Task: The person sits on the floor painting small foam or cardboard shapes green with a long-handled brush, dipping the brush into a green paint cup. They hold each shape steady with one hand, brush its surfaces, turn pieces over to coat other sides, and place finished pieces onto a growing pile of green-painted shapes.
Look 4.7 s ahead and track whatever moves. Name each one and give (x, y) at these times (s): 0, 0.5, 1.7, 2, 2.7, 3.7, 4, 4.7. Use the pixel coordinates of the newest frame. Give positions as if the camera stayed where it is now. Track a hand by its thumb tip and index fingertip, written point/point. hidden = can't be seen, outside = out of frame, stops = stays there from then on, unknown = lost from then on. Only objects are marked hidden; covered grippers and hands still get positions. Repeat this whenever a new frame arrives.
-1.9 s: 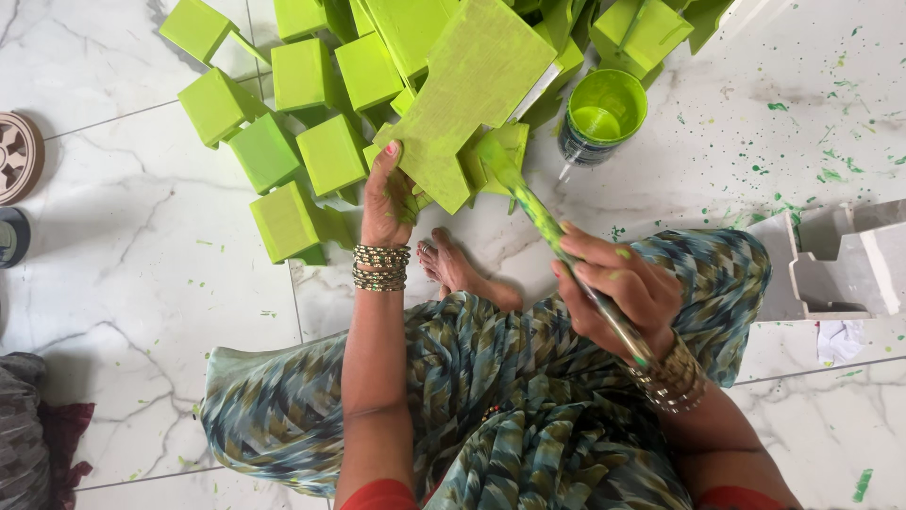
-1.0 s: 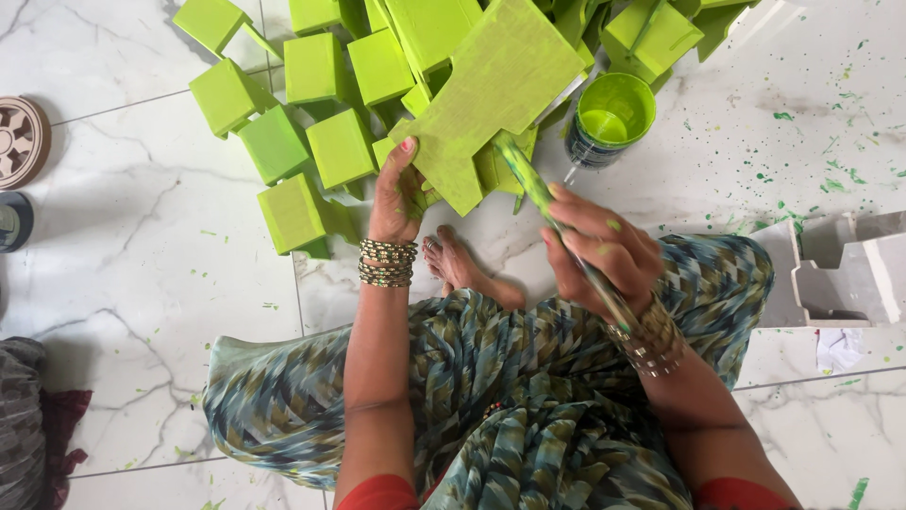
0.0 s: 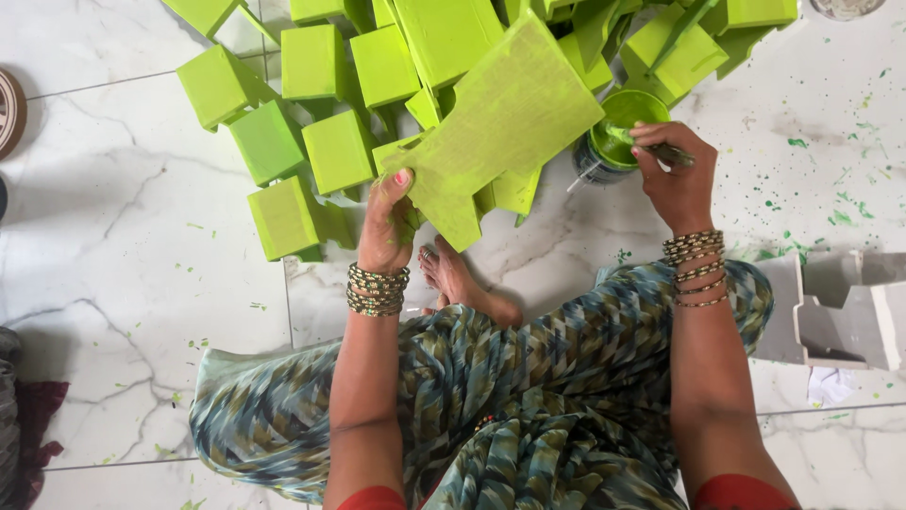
left hand: (399, 176)/(419, 157) (401, 177)/(422, 158) (415, 131)/(448, 133) (412, 127)/(445, 136) (437, 128)/(460, 140) (442, 119)/(456, 119) (444, 117)/(461, 123) (453, 114)/(469, 120)
right hand: (633, 148)/(642, 141) (655, 126)/(662, 118) (706, 255)/(750, 250) (730, 282)/(784, 284) (622, 216)/(658, 220) (647, 269)/(680, 280) (621, 258)/(654, 269) (615, 256)/(644, 266)

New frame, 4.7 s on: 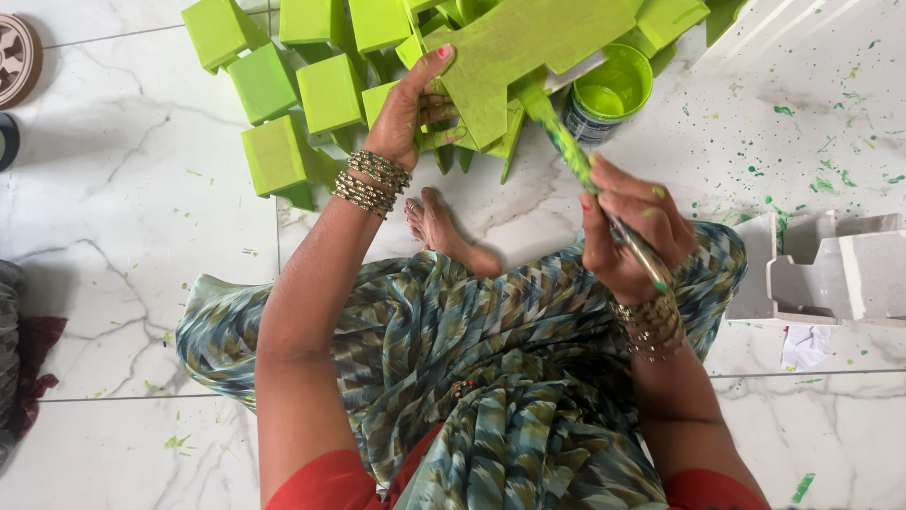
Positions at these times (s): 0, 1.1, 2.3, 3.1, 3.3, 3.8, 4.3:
left hand: (439, 57)/(459, 74) (443, 62)/(460, 77) (439, 57)/(457, 82) (422, 58)/(446, 78) (410, 69)/(434, 80) (404, 108)/(428, 111) (419, 93)/(443, 102)
right hand: (585, 191)/(610, 199) (612, 151)/(639, 155) (660, 192)/(692, 192) (713, 190)/(740, 187) (705, 122)/(726, 122) (619, 90)/(623, 80) (721, 102)/(740, 98)

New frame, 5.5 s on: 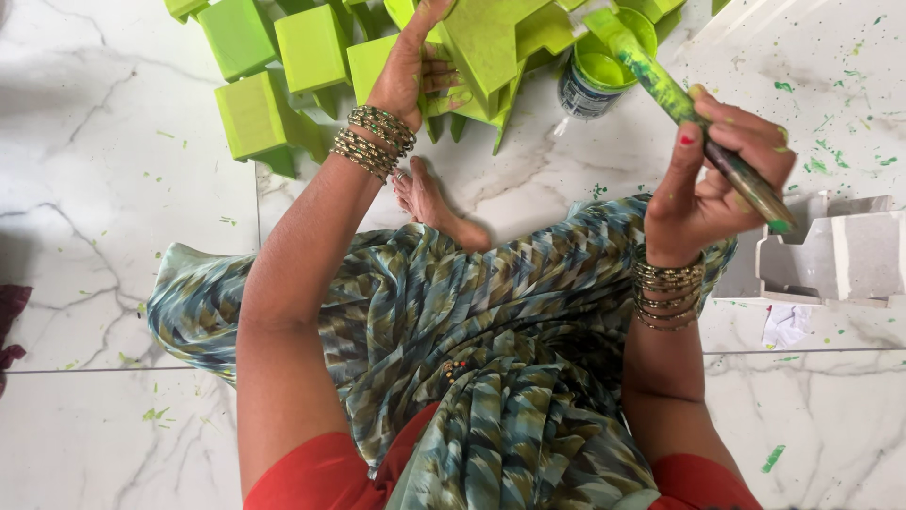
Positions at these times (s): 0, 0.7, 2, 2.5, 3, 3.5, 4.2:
left hand: (434, 10)/(449, 52) (439, 1)/(457, 29) (449, 3)/(470, 29) outside/(452, 28) (446, 7)/(466, 32) (441, 1)/(457, 38) (453, 3)/(467, 30)
right hand: (689, 126)/(723, 125) (687, 124)/(714, 117) (680, 72)/(711, 71) (748, 143)/(794, 141) (666, 90)/(667, 113) (706, 146)/(707, 161) (685, 130)/(686, 143)

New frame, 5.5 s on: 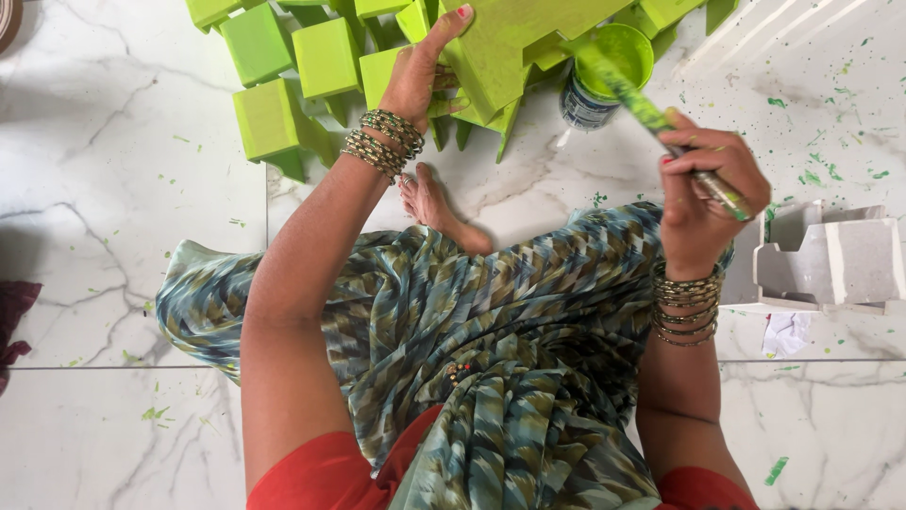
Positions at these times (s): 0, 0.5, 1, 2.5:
left hand: (459, 19)/(471, 49) (456, 17)/(471, 46) (457, 18)/(471, 44) (444, 11)/(461, 31)
right hand: (667, 152)/(668, 166) (658, 165)/(661, 180) (681, 150)/(683, 167) (628, 97)/(623, 111)

